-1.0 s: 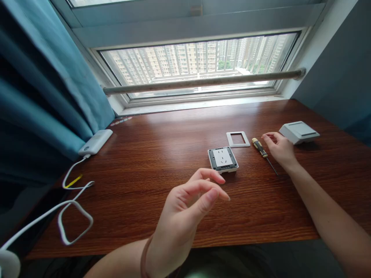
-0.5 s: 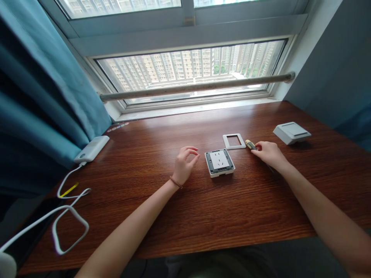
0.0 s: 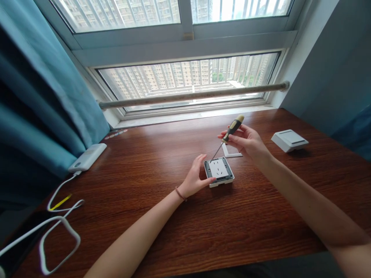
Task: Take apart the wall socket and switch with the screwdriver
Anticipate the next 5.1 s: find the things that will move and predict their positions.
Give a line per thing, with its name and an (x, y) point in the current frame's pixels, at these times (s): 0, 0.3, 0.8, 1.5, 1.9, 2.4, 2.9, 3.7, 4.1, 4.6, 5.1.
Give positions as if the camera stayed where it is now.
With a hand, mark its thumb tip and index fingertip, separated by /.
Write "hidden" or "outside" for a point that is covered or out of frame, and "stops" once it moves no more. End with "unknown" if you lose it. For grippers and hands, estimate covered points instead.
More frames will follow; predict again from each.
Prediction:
yellow and black screwdriver: (227, 135) (219, 148) (218, 151) (213, 149) (212, 149) (213, 153) (208, 153) (202, 148) (196, 147) (203, 150) (204, 152)
right hand: (229, 136)/(230, 129) (219, 150)/(222, 144) (214, 158)/(218, 146) (210, 150)/(211, 131) (214, 139)/(209, 129) (215, 142)/(205, 134) (212, 145)/(202, 135) (222, 183)/(217, 158) stops

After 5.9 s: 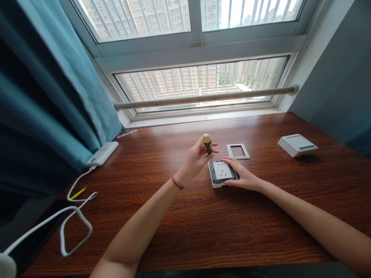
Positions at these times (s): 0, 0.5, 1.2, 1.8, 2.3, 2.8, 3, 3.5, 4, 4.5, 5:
yellow and black screwdriver: (209, 151) (208, 150) (210, 151) (207, 151) (210, 151) (209, 152) (207, 152) (207, 151) (210, 154) (211, 230) hidden
left hand: (216, 155)/(212, 138) (215, 154)/(213, 142) (215, 156)/(212, 141) (217, 156)/(210, 141) (216, 155)/(211, 138) (214, 156)/(215, 140) (216, 157)/(209, 138) (215, 155)/(209, 138) (212, 154)/(214, 141) (201, 173)/(216, 170) (221, 274)/(235, 276)

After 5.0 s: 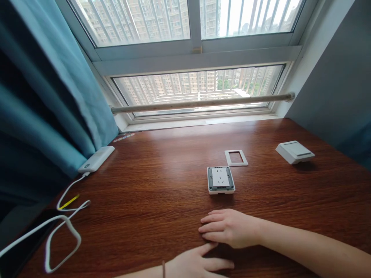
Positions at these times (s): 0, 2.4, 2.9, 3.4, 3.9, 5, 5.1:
yellow and black screwdriver: hidden (272, 243) (198, 156) (200, 159) (203, 162) stops
left hand: outside outside/(217, 207) (208, 160)/(204, 154) (210, 165)/(206, 161) (213, 168)/(208, 163) (212, 169)/(207, 162) (212, 169)/(209, 156)
right hand: (215, 243)/(204, 241) (282, 242)/(287, 259) (224, 193)/(220, 166) (225, 195)/(218, 170) stops

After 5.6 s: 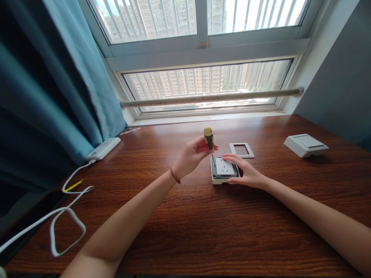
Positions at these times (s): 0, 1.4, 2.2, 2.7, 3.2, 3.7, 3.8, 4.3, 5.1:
yellow and black screwdriver: (210, 146) (208, 145) (208, 146) (206, 144) (207, 150) (228, 170) (232, 154) (236, 150) (233, 151)
left hand: (217, 151)/(217, 140) (215, 151)/(217, 147) (217, 153)/(214, 146) (215, 153)/(215, 145) (217, 153)/(213, 151) (223, 167)/(229, 157) (219, 159)/(218, 147) (216, 166)/(216, 166) (217, 165)/(213, 166)
right hand: (228, 182)/(222, 160) (228, 182)/(222, 160) (228, 182)/(222, 159) (228, 182)/(222, 160) (229, 183)/(222, 159) (233, 179)/(229, 168) (239, 165)/(235, 155) (239, 156)/(237, 150) (230, 164)/(232, 152)

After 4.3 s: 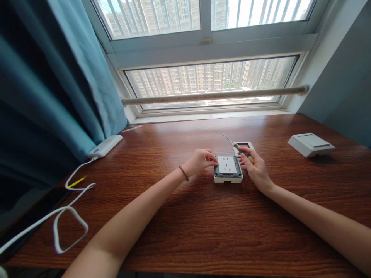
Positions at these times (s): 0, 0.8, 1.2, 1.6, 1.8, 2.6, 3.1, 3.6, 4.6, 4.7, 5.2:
yellow and black screwdriver: (239, 148) (236, 149) (236, 150) (236, 150) (236, 150) (235, 149) (237, 150) (261, 130) (248, 141) (247, 141) (244, 137)
small metal screw: hidden hidden hidden (215, 158) (192, 145) (171, 151) stops
left hand: (218, 164)/(218, 165) (219, 163)/(216, 164) (218, 160)/(215, 161) (215, 155)/(215, 157) (192, 143)/(192, 144) (172, 149)/(172, 151) (172, 147)/(172, 147) unknown
right hand: (242, 155)/(240, 149) (233, 163)/(235, 151) (229, 170)/(234, 150) (229, 170)/(233, 150) (229, 170)/(233, 150) (229, 170)/(233, 150) (231, 166)/(236, 149) (268, 112)/(262, 120) (248, 127)/(248, 138) (247, 129)/(248, 139) (246, 130)/(244, 121)

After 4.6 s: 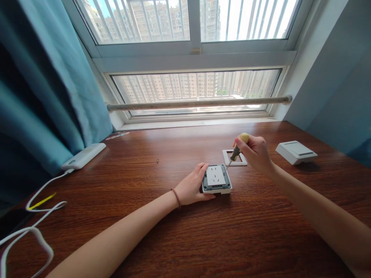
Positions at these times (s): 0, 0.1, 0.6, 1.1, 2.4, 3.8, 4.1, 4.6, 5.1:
right hand: (236, 139)/(236, 149) (234, 140)/(236, 150) (233, 142)/(231, 132) (234, 141)/(231, 133) (229, 144)/(231, 132) (234, 141)/(229, 133) (237, 141)/(231, 133) (232, 142)/(232, 134) (234, 140)/(231, 133)

